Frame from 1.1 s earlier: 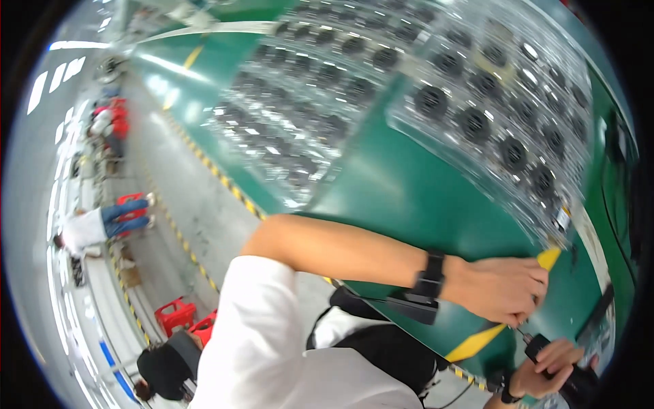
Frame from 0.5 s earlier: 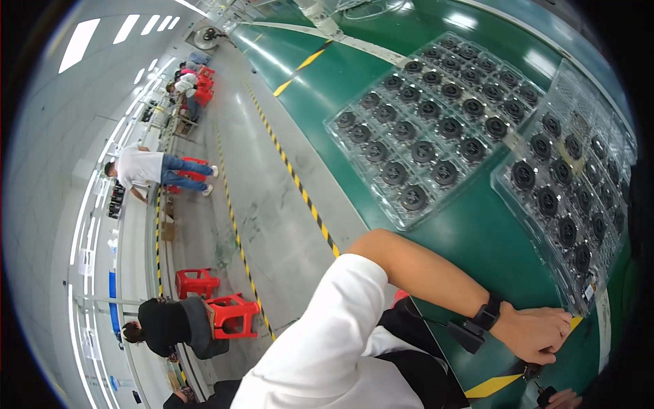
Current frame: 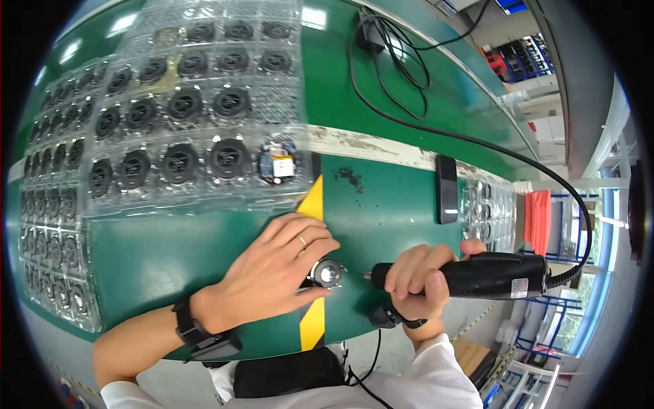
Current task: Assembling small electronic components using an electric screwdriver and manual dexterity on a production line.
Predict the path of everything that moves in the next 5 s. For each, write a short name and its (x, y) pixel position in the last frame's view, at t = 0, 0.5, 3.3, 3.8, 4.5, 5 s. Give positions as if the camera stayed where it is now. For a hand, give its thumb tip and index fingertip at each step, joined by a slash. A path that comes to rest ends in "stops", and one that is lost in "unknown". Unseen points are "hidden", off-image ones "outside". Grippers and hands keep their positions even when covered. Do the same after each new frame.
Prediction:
black electric screwdriver: (465, 276) (451, 276) hidden hidden hidden hidden
round black smartwatch body: (326, 273) (322, 270) hidden (333, 241) stops
left hand: (326, 292)/(334, 245) (315, 289)/(325, 271) (355, 266)/(343, 247) (347, 245)/(347, 225) (327, 228)/(319, 233) (326, 229)/(315, 232)
right hand: (432, 273)/(468, 232) (420, 276)/(465, 232) (360, 227)/(341, 195) (356, 233)/(335, 208) (342, 231)/(332, 200) (339, 231)/(328, 203)

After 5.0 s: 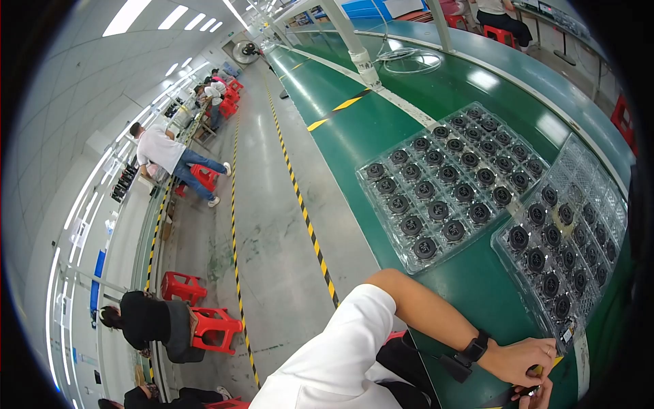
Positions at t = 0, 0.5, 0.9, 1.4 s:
round black smartwatch body: (525, 392) (529, 387) (540, 388) (567, 395)
left hand: (536, 382)/(532, 379) (537, 380)/(535, 372) (533, 382)/(534, 373) (549, 381)/(557, 371)
right hand: (526, 394)/(541, 375) (530, 389)/(543, 372) (544, 388)/(551, 374) (573, 391)/(576, 383)

